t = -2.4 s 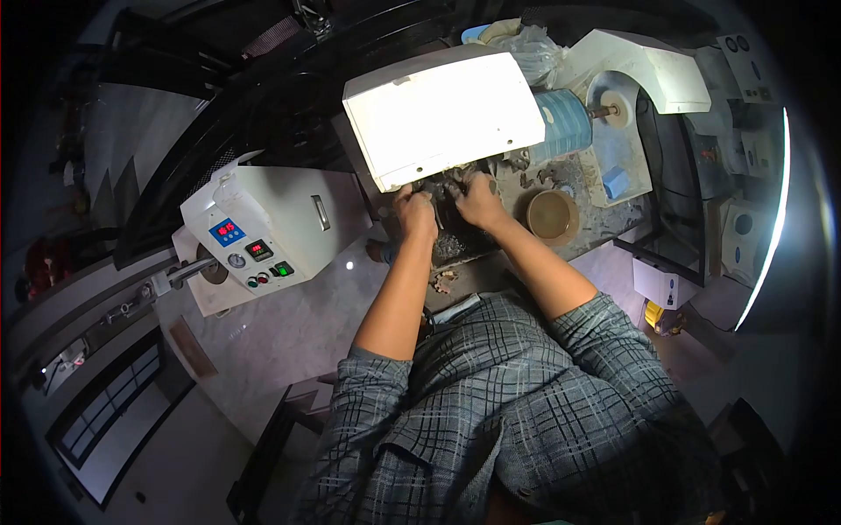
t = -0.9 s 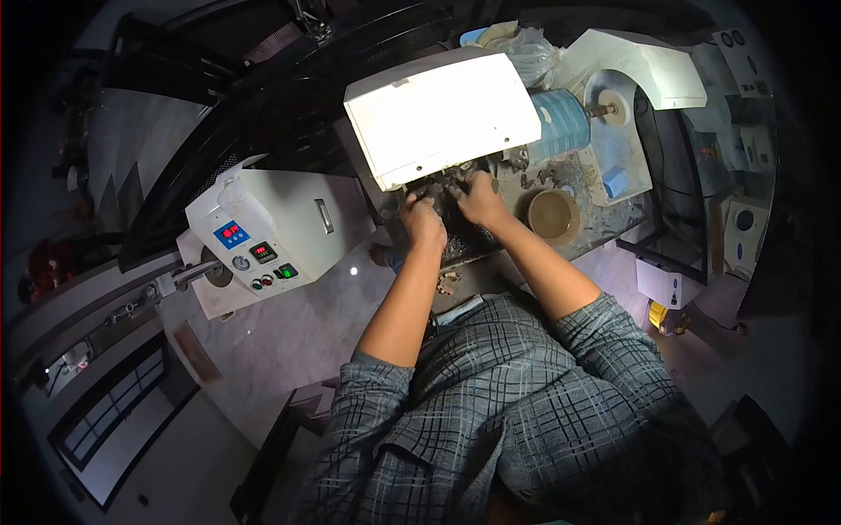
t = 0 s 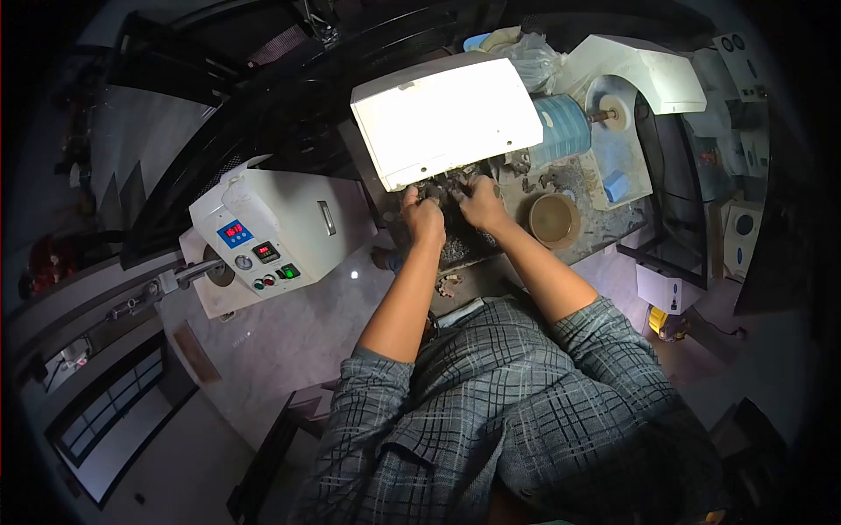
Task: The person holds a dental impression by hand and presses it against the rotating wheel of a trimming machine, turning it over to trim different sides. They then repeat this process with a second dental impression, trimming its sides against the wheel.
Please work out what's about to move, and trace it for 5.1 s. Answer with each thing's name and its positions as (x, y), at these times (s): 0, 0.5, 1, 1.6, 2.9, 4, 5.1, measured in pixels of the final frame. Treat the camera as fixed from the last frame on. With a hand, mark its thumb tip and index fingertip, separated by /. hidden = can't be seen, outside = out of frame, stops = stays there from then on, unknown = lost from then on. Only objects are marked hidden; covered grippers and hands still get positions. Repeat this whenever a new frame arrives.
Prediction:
small pink dental impression: (432, 193) (431, 193) (433, 196) (429, 206) (572, 317) (427, 211) (429, 205)
left hand: (433, 195)/(421, 177) (433, 195)/(426, 178) (432, 198)/(419, 189) (427, 208)/(418, 193) (560, 333)/(563, 315) (428, 213)/(427, 197) (430, 205)/(423, 190)
right hand: (455, 189)/(464, 187) (456, 186)/(466, 184) (457, 187)/(466, 185) (461, 203)/(470, 195) (475, 259)/(478, 221) (476, 215)/(468, 199) (459, 189)/(462, 185)

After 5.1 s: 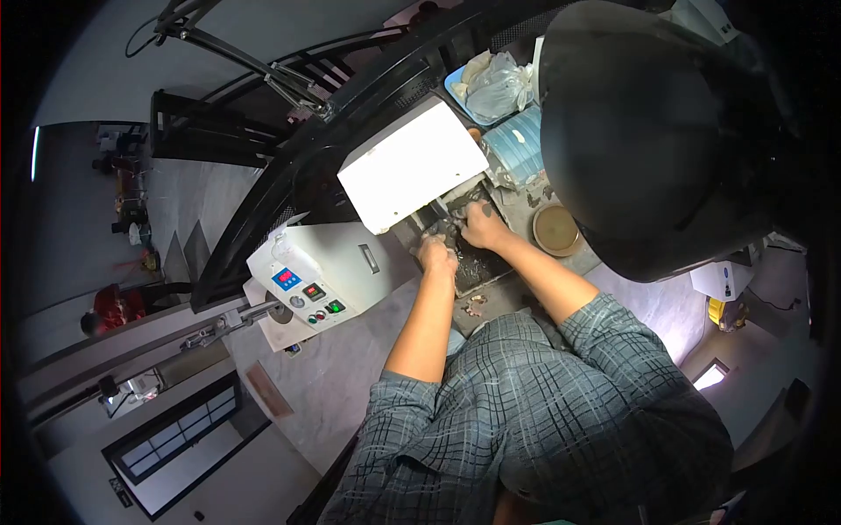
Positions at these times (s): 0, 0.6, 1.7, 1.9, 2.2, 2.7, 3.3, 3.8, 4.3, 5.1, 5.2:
small pink dental impression: (442, 232) (440, 230) (440, 230) (441, 229) (440, 230) (437, 231) (439, 254) (465, 303) (479, 322) (490, 286) (495, 282)
left hand: (443, 231)/(435, 220) (437, 230)/(432, 225) (439, 232)/(433, 227) (439, 230)/(432, 225) (441, 230)/(435, 226) (439, 232)/(431, 228) (441, 259)/(438, 245) (447, 315)/(446, 306) (459, 337)/(453, 331) (469, 304)/(468, 291) (476, 297)/(477, 285)
right hand: (462, 214)/(465, 209) (464, 218)/(468, 215) (464, 220)/(466, 217) (466, 220)/(467, 214) (460, 221)/(467, 216) (461, 222)/(462, 213) (496, 302)/(504, 287) (470, 261)/(486, 248) (490, 251)/(491, 237) (533, 296)/(521, 268) (532, 296)/(523, 269)

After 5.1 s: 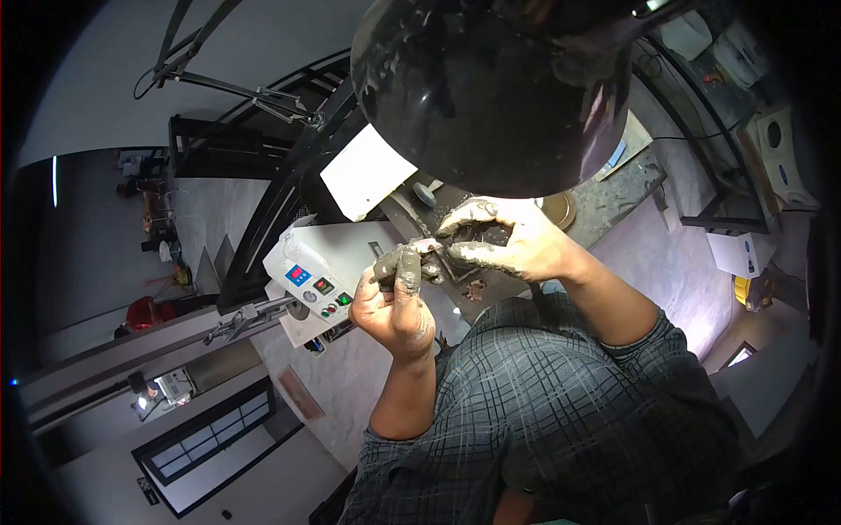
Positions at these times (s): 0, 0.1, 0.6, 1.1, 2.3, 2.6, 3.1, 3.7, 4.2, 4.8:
small pink dental impression: (424, 245) (430, 242) (442, 239) (435, 241) (451, 242) (437, 250) (428, 238) (433, 214) (429, 220) (420, 216)
left hand: (404, 262)/(403, 251) (413, 257)/(413, 246) (450, 241)/(452, 228) (443, 241)/(443, 231) (457, 245)/(456, 233) (444, 244)/(440, 240) (432, 244)/(431, 228) (438, 214)/(429, 206) (431, 225)/(427, 212) (425, 219)/(422, 217)
right hand: (467, 251)/(454, 226) (464, 250)/(455, 227) (525, 179)/(533, 170) (484, 273)/(480, 267) (467, 241)/(473, 236) (457, 214)/(449, 178) (480, 240)/(476, 229) (451, 203)/(455, 195) (438, 214)/(435, 202) (449, 206)/(452, 197)

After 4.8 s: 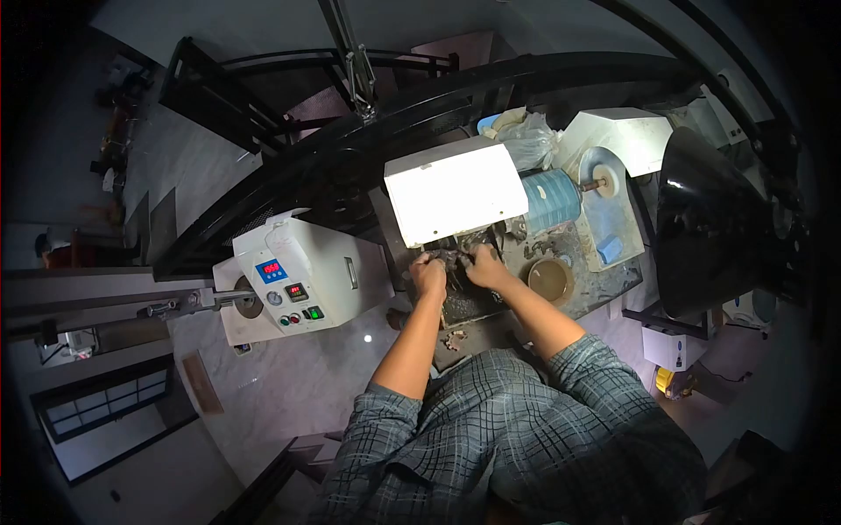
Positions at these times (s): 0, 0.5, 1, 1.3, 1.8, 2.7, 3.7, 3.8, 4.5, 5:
right hand: (467, 257)/(472, 249) (473, 303)/(472, 302) (471, 257)/(476, 249) (470, 253)/(475, 249) (467, 299)/(476, 270) (469, 253)/(473, 242) (466, 256)/(468, 246) (467, 259)/(468, 249) (468, 264)/(472, 259) (470, 260)/(471, 245)

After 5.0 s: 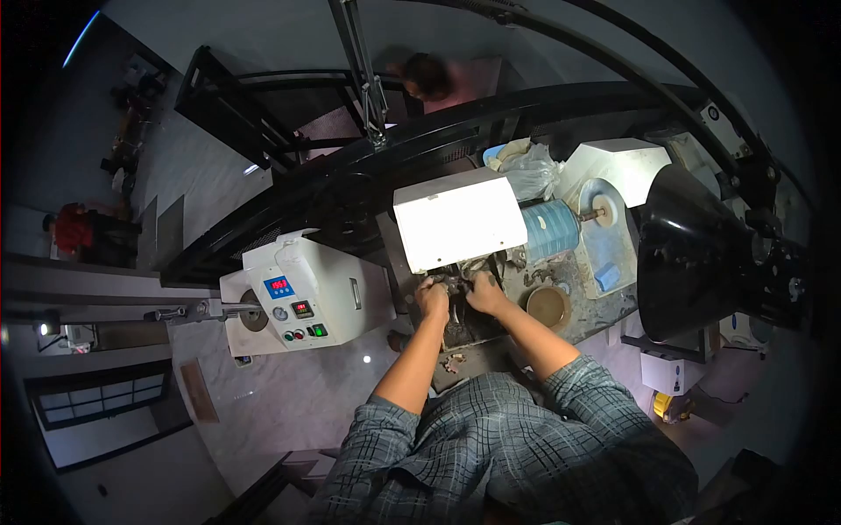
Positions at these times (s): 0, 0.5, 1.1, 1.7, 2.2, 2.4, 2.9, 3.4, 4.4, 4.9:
right hand: (471, 286)/(472, 271) (474, 314)/(468, 311) (468, 277)/(473, 271) (467, 279)/(471, 273) (471, 277)/(475, 269) (471, 284)/(474, 277) (473, 278)/(476, 274) (469, 318)/(468, 285) (473, 280)/(477, 278) (471, 281)/(473, 275)

